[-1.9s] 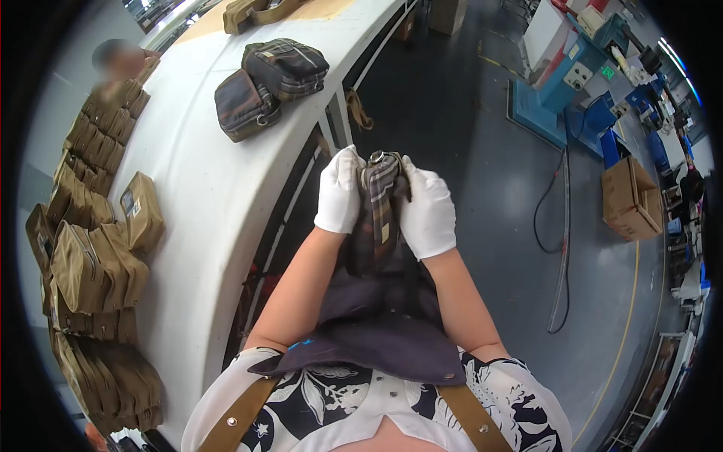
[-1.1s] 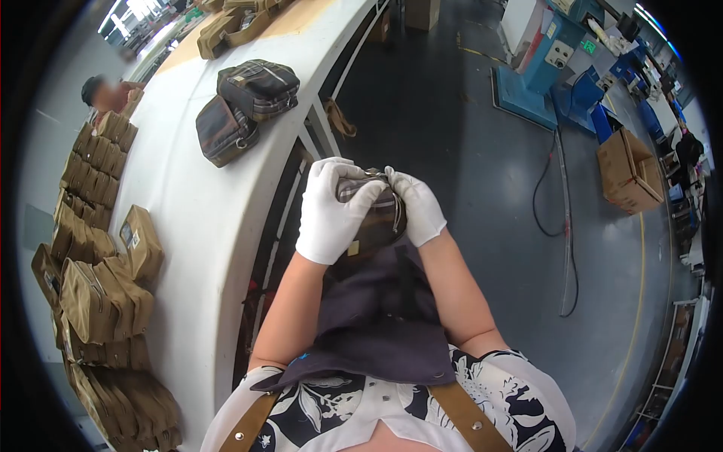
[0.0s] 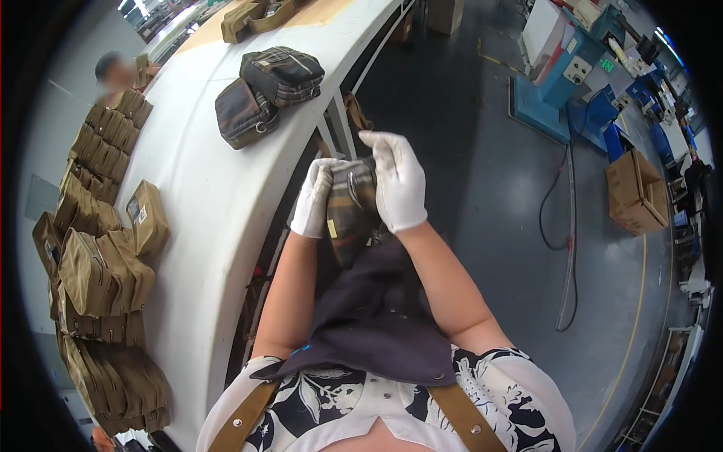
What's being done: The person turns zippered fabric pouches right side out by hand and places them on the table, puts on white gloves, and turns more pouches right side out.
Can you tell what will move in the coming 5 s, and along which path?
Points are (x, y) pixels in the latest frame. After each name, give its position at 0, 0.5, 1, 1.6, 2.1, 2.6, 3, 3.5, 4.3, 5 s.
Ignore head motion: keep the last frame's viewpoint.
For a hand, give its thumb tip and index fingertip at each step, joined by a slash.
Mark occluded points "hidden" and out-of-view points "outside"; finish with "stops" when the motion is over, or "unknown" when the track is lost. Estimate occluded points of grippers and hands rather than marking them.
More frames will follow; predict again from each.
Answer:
dark plaid zippered pouch: (352, 207) (349, 207) (357, 211) (353, 199) (357, 198) (358, 206) (373, 176) (366, 179) (372, 218) (379, 211)
left hand: (324, 166)/(340, 163) (334, 164)/(348, 159) (305, 174)/(314, 169) (367, 242)/(345, 171) (366, 216)/(342, 178) (366, 248)/(338, 196) (398, 186)/(360, 153) (389, 180)/(354, 156) (339, 154)/(360, 155) (338, 150)/(362, 169)
right hand: (375, 145)/(367, 136) (381, 172)/(380, 156) (389, 217)/(382, 219) (359, 145)/(361, 158) (360, 148)/(348, 148) (366, 147)/(355, 147) (385, 134)/(370, 140) (366, 133)/(355, 142) (402, 187)/(408, 187) (410, 169)/(400, 163)

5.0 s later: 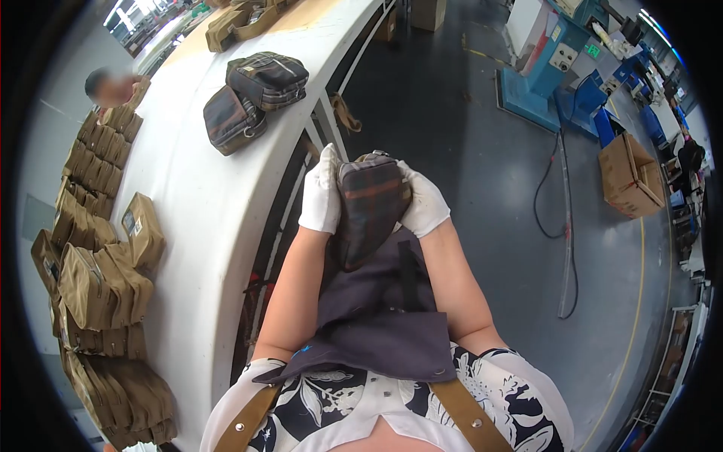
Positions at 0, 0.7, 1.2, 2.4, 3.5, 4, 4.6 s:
dark plaid zippered pouch: (369, 207) (333, 209) (334, 207) (333, 195) (323, 192) (343, 194) (317, 204)
left hand: (325, 148)/(350, 166) (296, 160)/(317, 168) (313, 157)/(333, 165) (352, 168)/(357, 159) (313, 211)/(300, 193) (356, 226)/(333, 218) (315, 231)/(298, 214)
right hand: (398, 163)/(387, 158) (359, 141)/(355, 139) (370, 157)/(368, 149) (348, 145)/(343, 149) (344, 142)/(342, 152) (337, 145)/(336, 154) (336, 142)/(333, 152)

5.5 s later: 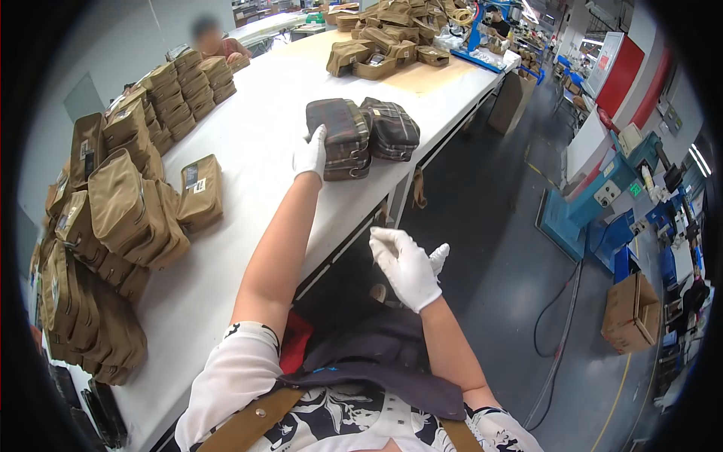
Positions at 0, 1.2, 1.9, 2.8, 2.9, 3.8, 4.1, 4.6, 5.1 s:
plaid pouch with tan lining: (201, 192) (319, 255) (358, 312) (376, 308) (376, 311) (358, 313) (366, 312) (360, 295) (360, 301)
left hand: (322, 125)/(317, 133) (274, 262)/(290, 248) (347, 303)/(353, 303) (359, 322)/(361, 311) (359, 326)/(361, 316) (343, 290)/(349, 271) (352, 301)/(361, 283) (363, 317)/(369, 291) (373, 318)/(373, 302)
right hand: (375, 245)/(378, 235) (373, 264)/(352, 257) (370, 290)/(366, 296) (365, 320)/(369, 330) (358, 330)/(368, 341) (355, 358)/(370, 356) (377, 361)/(383, 352) (383, 325)/(385, 313) (390, 326)/(413, 293)

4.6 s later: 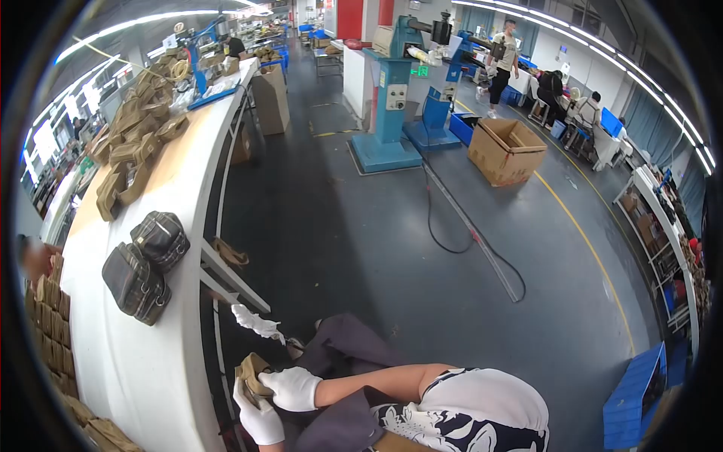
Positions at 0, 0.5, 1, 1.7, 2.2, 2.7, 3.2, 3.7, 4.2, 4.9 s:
plaid pouch with tan lining: (254, 379) (257, 383) (264, 378) (250, 331) (262, 324) (256, 321) (265, 326) (252, 317) (255, 319) (261, 318)
left hand: (258, 399)/(238, 379) (262, 394)/(248, 385) (272, 406)/(262, 399) (213, 319)/(211, 298) (235, 307)/(233, 296) (233, 312)/(228, 296) (236, 318)/(231, 300) (231, 297)/(228, 284) (235, 289)/(231, 283) (248, 289)/(243, 289)
right hand: (275, 391)/(269, 381) (271, 392)/(257, 357) (272, 367)/(261, 345) (241, 293)/(227, 287) (237, 291)/(226, 295) (230, 293)/(225, 292) (239, 295)/(229, 296) (238, 278)/(233, 274) (244, 282)/(234, 272) (250, 292)/(231, 282)

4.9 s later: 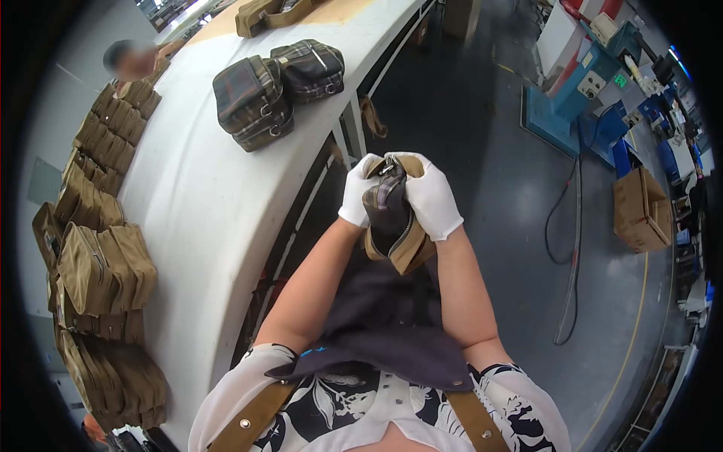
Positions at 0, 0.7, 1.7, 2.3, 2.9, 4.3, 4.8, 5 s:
plaid pouch with tan lining: (394, 215) (397, 214) (404, 232) (347, 286) (356, 341) (387, 234) (382, 230) (384, 221)
left hand: (397, 174)/(391, 171) (382, 182)/(384, 180) (362, 278)/(288, 211) (332, 311)/(326, 304) (338, 366)/(342, 344) (370, 195)/(378, 186) (382, 267)/(353, 252) (379, 262)/(366, 267)
right hand: (405, 183)/(388, 159) (398, 175)/(397, 152) (418, 201)/(428, 170) (356, 297)/(368, 254) (377, 333)/(353, 318) (406, 177)/(403, 181) stops

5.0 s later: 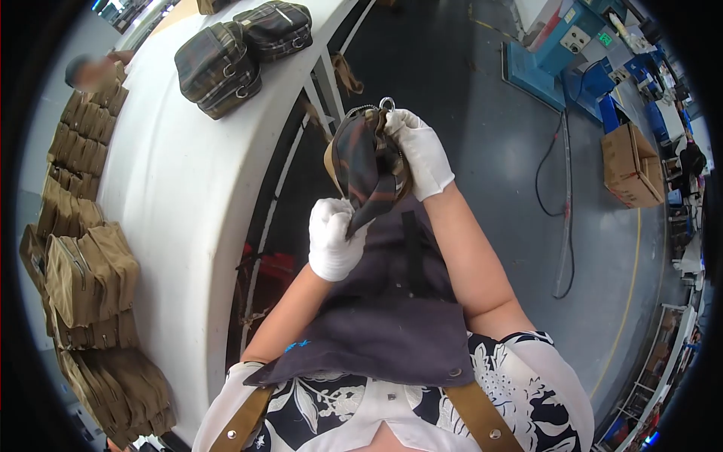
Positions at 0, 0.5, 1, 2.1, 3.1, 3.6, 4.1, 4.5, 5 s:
plaid pouch with tan lining: (366, 167) (360, 155) (366, 148) (359, 162) (354, 166) (351, 162) (363, 160) (366, 160) (376, 171)
left hand: (366, 214)/(351, 221) (355, 202)/(344, 200) (337, 190)/(327, 181) (356, 216)/(345, 213) (368, 219)/(355, 212) (365, 212)/(352, 209) (330, 130)/(320, 120) (329, 93)/(335, 106) (339, 99)/(356, 120)
right hand: (388, 115)/(383, 116) (381, 108)/(373, 116) (398, 67)/(387, 66) (342, 97)/(334, 100) (334, 87)/(326, 93) (334, 89)/(324, 93) (348, 88)/(337, 97) (360, 79)/(357, 79) (373, 97)/(363, 100)

